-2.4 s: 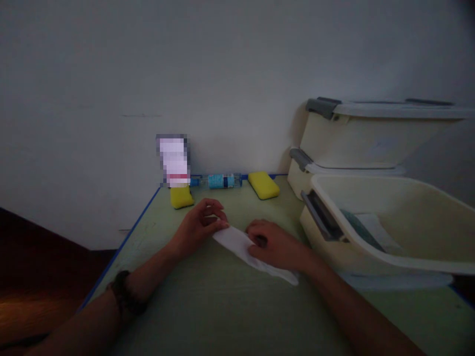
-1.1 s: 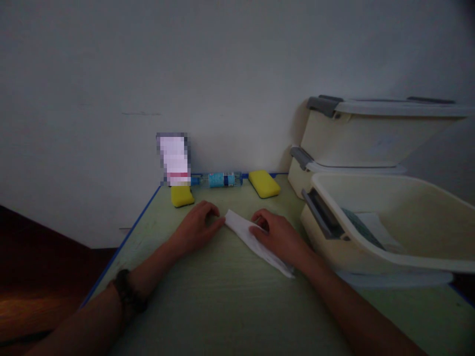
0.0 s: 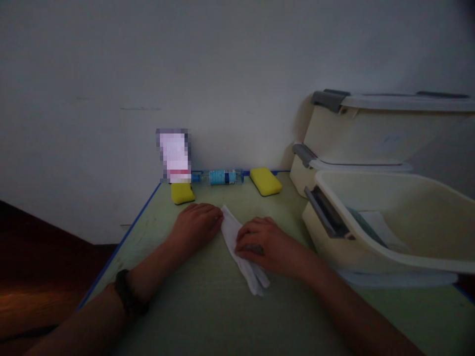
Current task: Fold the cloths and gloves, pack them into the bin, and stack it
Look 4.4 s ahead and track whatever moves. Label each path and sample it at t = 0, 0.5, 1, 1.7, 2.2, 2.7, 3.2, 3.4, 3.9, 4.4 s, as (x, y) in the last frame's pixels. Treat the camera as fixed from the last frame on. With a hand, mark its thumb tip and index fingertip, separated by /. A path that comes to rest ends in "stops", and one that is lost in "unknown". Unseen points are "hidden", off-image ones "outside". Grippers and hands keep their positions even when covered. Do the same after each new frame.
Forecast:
white fabric glove: (240, 252) (229, 229) (230, 225) (233, 222) stops
left hand: (223, 220)/(223, 218) (216, 215)/(219, 208) (224, 227)/(229, 216) (218, 234)/(230, 223) (226, 236)/(234, 236) (226, 234)/(232, 232) (231, 233)/(231, 232) (233, 235)/(230, 231) (231, 225)/(232, 213) (231, 231)/(235, 212)
right hand: (240, 255)/(236, 257) (244, 242)/(242, 241) (242, 253)/(226, 243) (249, 243)/(240, 243) (245, 258)/(241, 246) (241, 249)/(241, 251) (243, 255)/(245, 259) (241, 258)/(244, 259) (254, 230)/(247, 227) (246, 231)/(241, 226)

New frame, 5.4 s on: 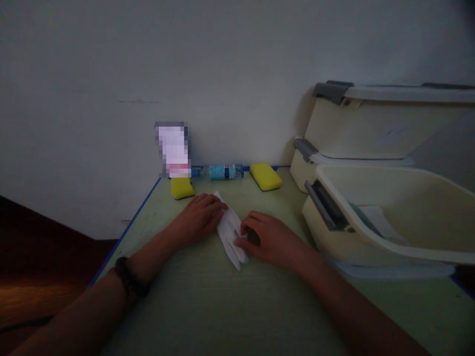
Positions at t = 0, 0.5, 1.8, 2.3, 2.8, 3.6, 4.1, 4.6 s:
white fabric glove: (231, 230) (233, 241) (237, 234) (238, 244) (233, 252) (225, 251) (235, 246) (226, 249)
left hand: (222, 215)/(230, 210) (221, 222)/(235, 207) (234, 222)/(234, 216) (230, 226)/(234, 226) (229, 230)/(230, 229) (224, 229)/(227, 227) stops
right hand: (240, 240)/(243, 236) (240, 238)/(240, 241) (243, 226)/(242, 222) (246, 231)/(243, 227) (251, 237)/(241, 241) (246, 241)/(227, 241) (245, 227)/(235, 228) (241, 240)/(229, 243)

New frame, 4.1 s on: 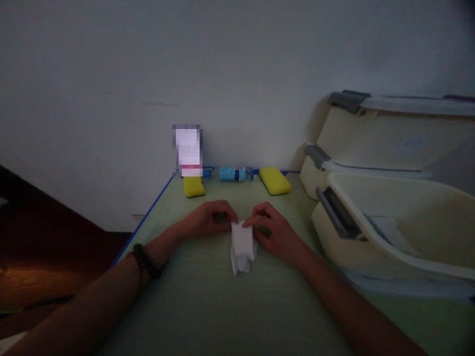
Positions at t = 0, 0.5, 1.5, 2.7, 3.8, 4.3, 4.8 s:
white fabric glove: (243, 246) (234, 248) (241, 251) (245, 231) (240, 227) (243, 230) (242, 230)
left hand: (234, 226)/(237, 225) (231, 226)/(233, 226) (235, 240)/(232, 234) (242, 224)/(239, 222) (224, 223)/(234, 212) (238, 231)/(242, 223) (238, 224)/(239, 220)
right hand: (253, 228)/(243, 228) (249, 240)/(237, 243) (241, 241)/(244, 232) (250, 225)/(257, 215) (253, 228)/(248, 224) (253, 226)/(251, 223) (246, 235)/(250, 223)

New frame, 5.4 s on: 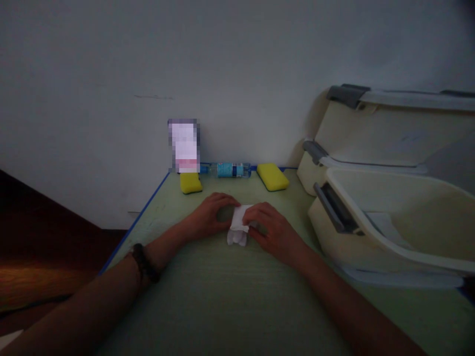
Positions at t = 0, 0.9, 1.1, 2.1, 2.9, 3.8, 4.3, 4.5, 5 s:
white fabric glove: (238, 225) (238, 229) (238, 229) (243, 213) (248, 212) (246, 216) (249, 226) stops
left hand: (235, 223)/(240, 207) (231, 228)/(238, 218) (230, 218)/(238, 214) (237, 207)/(233, 201) (241, 222)/(238, 210) (231, 213)/(223, 217) (239, 245)/(241, 234) (237, 241)/(242, 234) (240, 221)/(241, 209)
right hand: (249, 228)/(244, 227) (249, 244)/(241, 241) (250, 238)/(242, 236) (249, 211)/(246, 204) (252, 208)/(248, 210) (251, 211)/(249, 205) (262, 224)/(258, 215) (263, 236)/(249, 229) (255, 217)/(249, 212)

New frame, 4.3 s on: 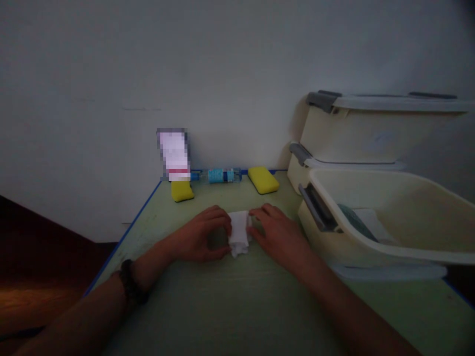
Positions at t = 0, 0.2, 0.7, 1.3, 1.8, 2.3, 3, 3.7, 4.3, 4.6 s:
white fabric glove: (239, 231) (239, 233) (239, 234) (235, 236) (233, 240) (227, 241) (229, 243) (230, 245) (236, 235) (234, 236)
left hand: (229, 251)/(232, 240) (228, 247)/(233, 239) (230, 226)/(230, 214) (225, 224)/(227, 219) (222, 224)/(227, 223) (221, 224)/(224, 222) (228, 260)/(230, 232) (229, 253)/(233, 223) (231, 221)/(226, 218) (228, 217)/(225, 219)
right hand: (252, 228)/(248, 219) (254, 240)/(239, 234) (244, 222)/(238, 217) (241, 229)/(233, 226) (243, 245)/(233, 246) (235, 250)/(226, 251) (237, 240)/(236, 230) (239, 229)/(241, 227) (236, 220)/(231, 225) (231, 227)/(227, 231)

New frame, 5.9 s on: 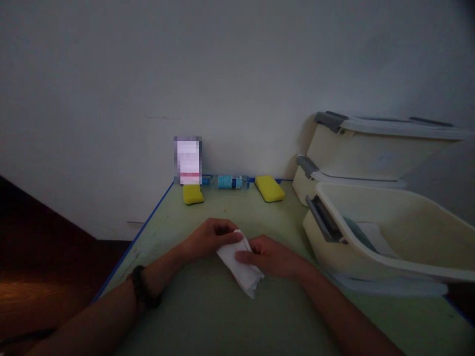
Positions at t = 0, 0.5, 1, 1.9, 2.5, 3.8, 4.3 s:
white fabric glove: (240, 262) (242, 255) (239, 253) (238, 259) (239, 263) (401, 208) (435, 202)
open cream plastic bin with gray latches: (389, 234) (389, 234) (389, 234) (389, 234) (389, 234) (389, 234) (400, 248)
left hand: (242, 239)/(242, 240) (233, 243)/(231, 240) (233, 241)/(235, 242) (232, 245)/(228, 241) (238, 245)/(239, 244) (343, 184)/(322, 183) (334, 204)/(322, 189)
right hand: (235, 259)/(243, 272) (244, 248)/(244, 248) (246, 245)/(242, 238) (243, 253)/(246, 250) (238, 259)/(234, 253) (403, 194)/(378, 200) (439, 187)/(412, 191)

